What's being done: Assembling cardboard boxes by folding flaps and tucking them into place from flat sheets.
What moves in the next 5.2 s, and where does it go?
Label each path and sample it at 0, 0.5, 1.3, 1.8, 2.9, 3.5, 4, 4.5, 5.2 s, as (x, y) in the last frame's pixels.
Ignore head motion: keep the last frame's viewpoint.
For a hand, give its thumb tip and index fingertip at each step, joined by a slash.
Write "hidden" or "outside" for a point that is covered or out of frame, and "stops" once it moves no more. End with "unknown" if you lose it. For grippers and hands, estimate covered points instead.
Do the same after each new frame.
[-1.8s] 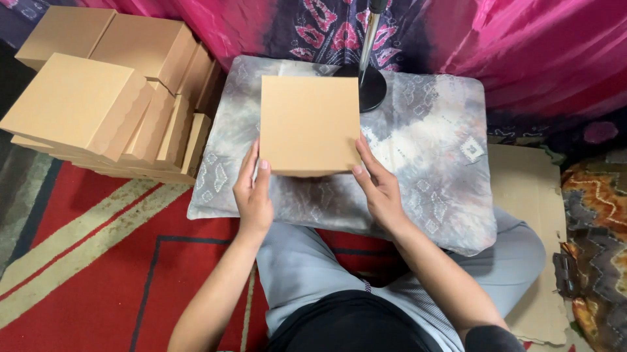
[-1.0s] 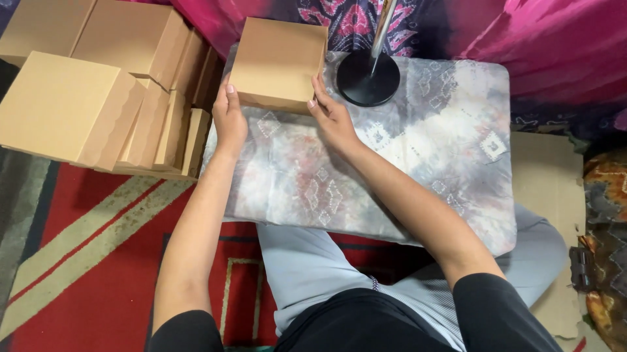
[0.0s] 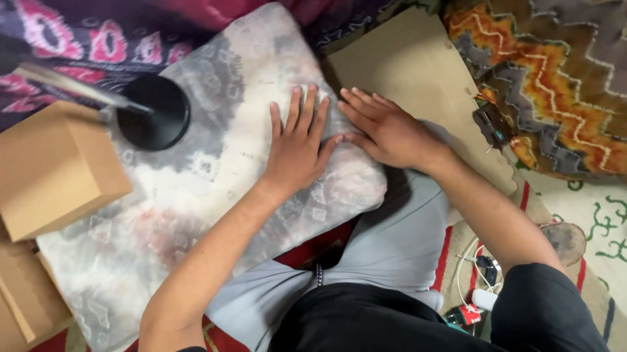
flat die-cut cardboard sheet: (416, 83) (416, 83) (429, 90) (456, 113) (309, 183) (280, 196) (281, 190) (290, 190) (290, 190)
left hand: (341, 138)/(327, 98) (387, 80)/(395, 73) (395, 57)/(392, 29) (427, 42)/(423, 41) (40, 282)/(66, 218) (138, 271)/(106, 260) (33, 220)/(2, 234) (16, 241)/(17, 222) outside
right hand: (347, 139)/(337, 104) (443, 73)/(453, 57) (470, 27)/(467, 29) (504, 61)/(492, 64) (358, 178)/(257, 189) (266, 257)/(252, 223) (245, 249)/(225, 204) (95, 189)/(88, 168) outside

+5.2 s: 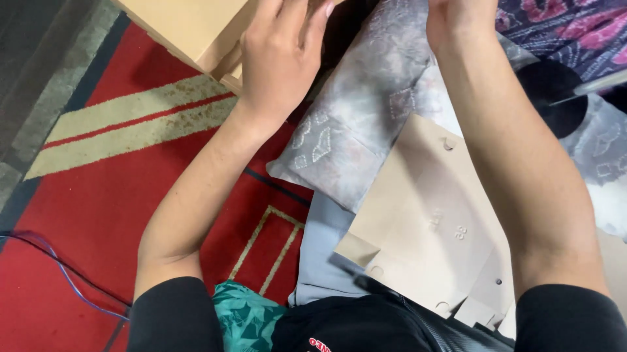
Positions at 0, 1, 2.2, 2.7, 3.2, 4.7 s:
flat die-cut cardboard sheet: (480, 244) (480, 244) (497, 244) (494, 240) (491, 240) (472, 193)
left hand: (328, 6)/outside (200, 43)/(142, 31) (459, 174)/(451, 125) (458, 168)/(452, 132) (502, 163)/(485, 144) (531, 142)/(529, 137)
right hand: outside (361, 2)/outside (438, 189)/(453, 147) (486, 257)/(500, 217) (484, 276)/(501, 239) (455, 248)/(470, 205)

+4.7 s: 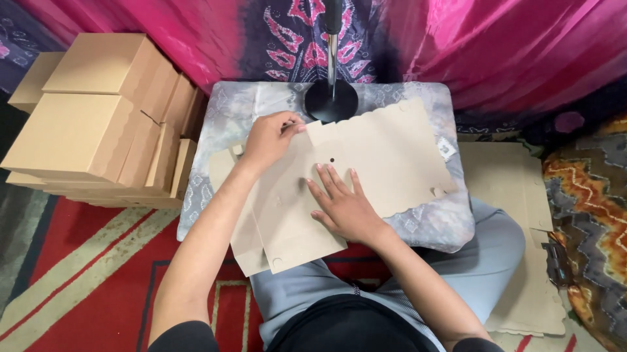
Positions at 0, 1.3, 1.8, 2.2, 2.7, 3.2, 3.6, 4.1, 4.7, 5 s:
flat die-cut cardboard sheet: (331, 178) (301, 180) (294, 181) (296, 179) (296, 181) (297, 180) (296, 181) (289, 181) stops
left hand: (303, 126)/(302, 124) (273, 130)/(266, 114) stops
right hand: (310, 212)/(307, 181) (278, 170)/(277, 153) (302, 212)/(299, 181) (271, 184)/(277, 151) (284, 206)/(287, 172) (270, 184)/(277, 152) (277, 193)/(280, 161) (294, 203)/(291, 174) (302, 207)/(295, 180) (301, 206)/(295, 181)

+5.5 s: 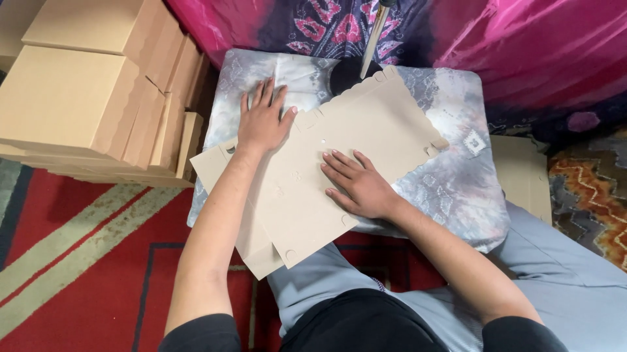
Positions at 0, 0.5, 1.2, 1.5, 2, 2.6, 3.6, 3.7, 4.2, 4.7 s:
flat die-cut cardboard sheet: (319, 166) (319, 164) (326, 148) (327, 146) (329, 144) (336, 148) (331, 141) (334, 142) (333, 149) (333, 154)
left hand: (296, 107)/(286, 89) (299, 110)/(286, 88) (300, 110)/(287, 85) (306, 119)/(289, 84) (308, 117)/(291, 83) (307, 154)/(306, 133) stops
right hand: (328, 193)/(320, 166) (314, 165)/(307, 143) (312, 147)/(305, 133) (311, 148)/(306, 134) (319, 164)/(316, 148) (321, 170)/(313, 148) (322, 172)/(312, 149) (321, 173)/(312, 150) (322, 173)/(314, 149) (339, 193)/(330, 166)

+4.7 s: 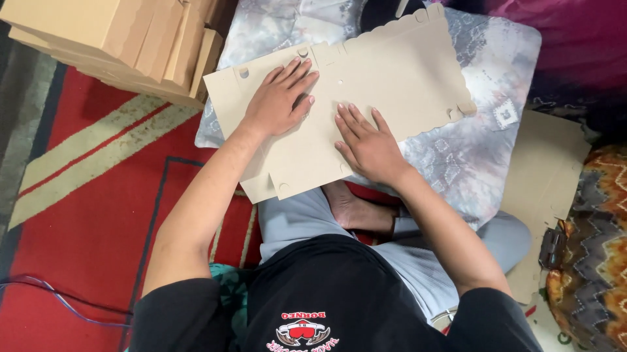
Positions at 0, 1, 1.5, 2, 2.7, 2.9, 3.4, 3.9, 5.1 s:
flat die-cut cardboard sheet: (341, 103) (339, 107) (341, 111) (353, 139) (372, 149) (374, 148) (381, 151) (380, 151) (435, 143)
left hand: (312, 97)/(318, 73) (313, 100)/(317, 80) (352, 137)/(352, 114) (345, 156)/(338, 125) (297, 148)/(283, 125) (271, 150)/(251, 132) (277, 154)/(259, 129) (275, 153)/(261, 129) (362, 99)/(354, 71)
right hand: (339, 144)/(336, 115) (336, 143)/(337, 119) (348, 174)/(350, 152) (342, 209)/(341, 181) (381, 200)/(370, 179) (385, 198)/(372, 178) (386, 201)/(379, 185) (385, 202)/(376, 188) (411, 110)/(423, 83)

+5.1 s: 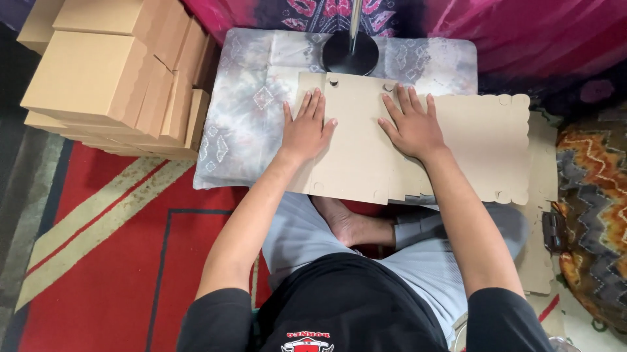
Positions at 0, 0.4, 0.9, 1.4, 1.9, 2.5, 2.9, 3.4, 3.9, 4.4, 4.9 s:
left hand: (333, 119)/(323, 99) (323, 161)/(315, 140) (329, 117)/(326, 102) (332, 156)/(320, 141) (338, 122)/(325, 106) (330, 138)/(323, 124) (334, 127)/(322, 109) (323, 160)/(319, 142) (340, 139)/(327, 118) (330, 175)/(321, 158) (336, 119)/(326, 103)

